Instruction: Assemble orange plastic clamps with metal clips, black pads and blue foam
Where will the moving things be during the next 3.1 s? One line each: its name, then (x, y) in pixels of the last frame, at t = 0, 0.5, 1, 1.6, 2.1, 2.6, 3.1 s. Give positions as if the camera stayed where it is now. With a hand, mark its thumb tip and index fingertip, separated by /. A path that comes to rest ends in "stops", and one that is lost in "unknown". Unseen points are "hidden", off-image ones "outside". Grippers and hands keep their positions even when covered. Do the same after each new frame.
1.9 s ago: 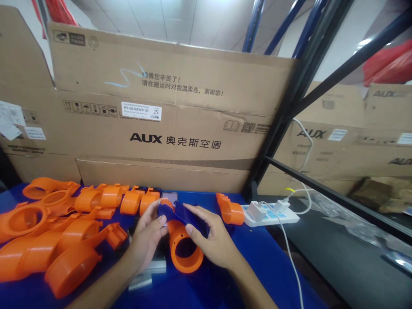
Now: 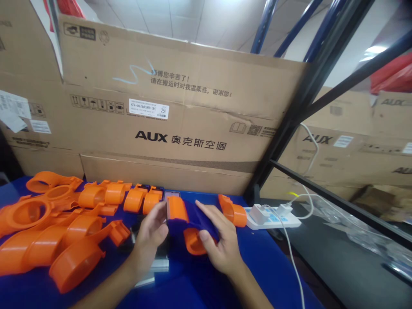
orange plastic ring clamp: (187, 227) (177, 222) (197, 212) (216, 203) (218, 208) (214, 208) (214, 208)
orange plastic ring clamp: (232, 212) (232, 212) (232, 212) (232, 212) (232, 212) (239, 210) (231, 197)
dark blue sheet: (195, 220) (172, 207) hidden hidden hidden hidden hidden
left hand: (168, 221)/(168, 200) (155, 199)/(164, 198) (163, 204)/(168, 202) (164, 205)/(168, 206) (165, 206)/(168, 207) (168, 207)/(170, 210) (171, 209)/(173, 204)
right hand: (199, 228)/(197, 202) (185, 251)/(188, 206) unknown

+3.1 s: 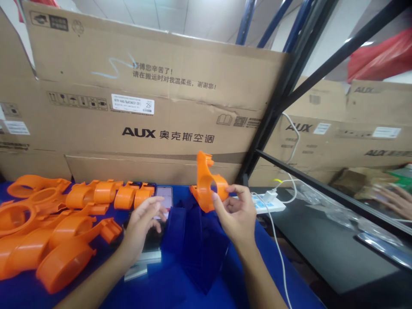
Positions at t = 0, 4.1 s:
right hand: (214, 193)/(225, 191) (174, 205)/(175, 208)

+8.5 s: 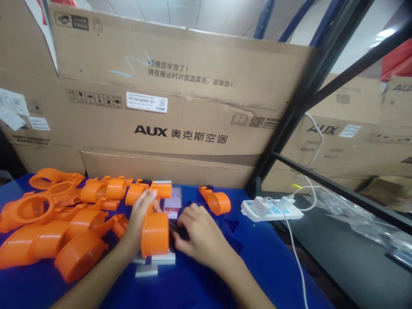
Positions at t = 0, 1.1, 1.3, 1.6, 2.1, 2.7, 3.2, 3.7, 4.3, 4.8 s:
orange plastic ring clamp: (155, 225) (159, 233) (160, 234) (164, 236) (166, 237) (171, 238) (172, 242) (171, 246) stops
dark blue sheet: hidden (188, 219) (188, 219) (188, 219) (189, 214) (191, 208) (193, 209) (190, 212) (192, 214) (182, 215)
silver metal clip: (162, 182) (167, 187) (168, 188) (170, 188) (171, 188) (171, 191) (173, 195) (173, 197) (176, 199) (172, 196)
black pad: (174, 232) (167, 192) (167, 193) (168, 193) (170, 194) (170, 197) (172, 201) (172, 203) (175, 205) (171, 202)
left hand: (156, 190)/(156, 208) (163, 192)/(170, 212) (163, 192)/(169, 211) (169, 198)/(168, 207) (171, 200)/(169, 205) (177, 208)/(174, 198) (179, 208)/(175, 202) (178, 206)/(175, 204) (180, 210)/(179, 208) (177, 206)/(175, 206)
right hand: (178, 231)/(182, 229) (197, 205)/(192, 195) (193, 210)/(188, 200) (198, 196)/(194, 192) (200, 201)/(196, 200) (194, 201)/(194, 200) (201, 202)/(201, 204) (186, 209)/(191, 210) (190, 214)/(192, 216) (188, 215)/(182, 198)

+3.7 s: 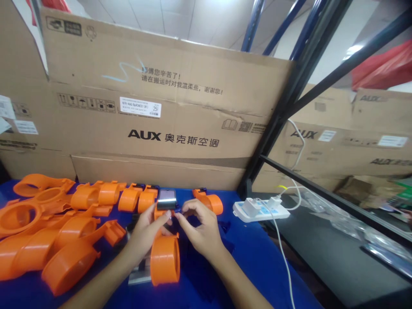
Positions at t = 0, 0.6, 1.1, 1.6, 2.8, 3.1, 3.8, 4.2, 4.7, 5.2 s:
orange plastic ring clamp: (165, 250) (166, 254) (167, 251) (170, 262) (157, 244) (158, 244) (167, 245) (173, 237) (162, 209) (161, 208)
dark blue sheet: (183, 215) (185, 217) (175, 219) (179, 212) (156, 200) (154, 201) (159, 204) (165, 207) (179, 219) (172, 222)
left hand: (171, 210)/(169, 208) (174, 214)/(173, 211) (170, 210)/(169, 210) (177, 214)/(167, 198) (158, 197)/(166, 198) (158, 198)/(166, 198) (160, 204)/(164, 196) (161, 203)/(163, 193) (161, 212)/(158, 188) (164, 209)/(153, 198)
right hand: (180, 212)/(184, 213) (184, 217)/(186, 219) (182, 218)/(176, 201) (187, 208)/(181, 194) (188, 215)/(189, 213) (193, 206)/(195, 210) (179, 215)/(177, 202) (179, 216)/(175, 204) (175, 229)/(180, 197) (174, 231)/(173, 206)

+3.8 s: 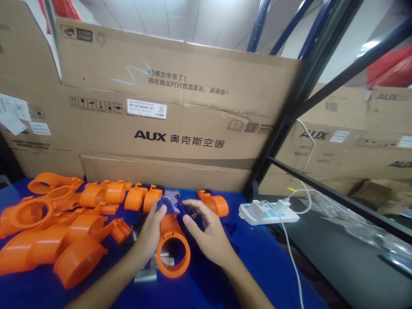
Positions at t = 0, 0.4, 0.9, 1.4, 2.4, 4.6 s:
orange plastic ring clamp: (173, 245) (179, 237) (168, 209) (166, 208) (178, 228) hidden
orange plastic ring clamp: (84, 258) (84, 258) (84, 258) (84, 258) (84, 258) (86, 247)
dark blue sheet: (165, 204) (171, 206) (185, 218) (179, 222) hidden hidden
left hand: (166, 204)/(169, 196) (166, 203)/(168, 193) (167, 212)/(163, 189) (169, 209)/(159, 198) (159, 197)/(167, 196) (85, 261)/(82, 231)
right hand: (185, 216)/(182, 203) (184, 216)/(181, 205) (181, 229)/(185, 198) (179, 231)/(179, 206) (180, 259)/(183, 207) (229, 201)/(222, 198)

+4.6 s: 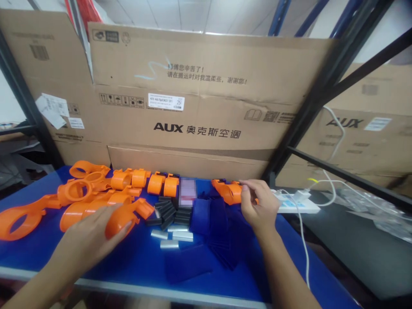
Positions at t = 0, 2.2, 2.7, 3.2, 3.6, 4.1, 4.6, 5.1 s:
orange plastic ring clamp: (124, 216) (172, 203) (172, 205) (174, 208) (181, 214) (177, 216) stops
silver metal clip: (183, 236) (183, 241) (183, 241) (194, 207) (201, 195) (208, 189) (198, 196) (204, 192)
left hand: (125, 226)/(120, 204) (170, 179)/(178, 194) (171, 181)/(180, 196) (176, 184)/(183, 198) (184, 191)/(186, 203) (179, 190)/(185, 197) stops
right hand: (247, 186)/(240, 183) (190, 246)/(191, 236) (190, 247)/(188, 237) (199, 209)/(199, 210) (204, 191)/(207, 193) (205, 188)/(204, 190) (198, 195)/(194, 191) (206, 188)/(210, 186)

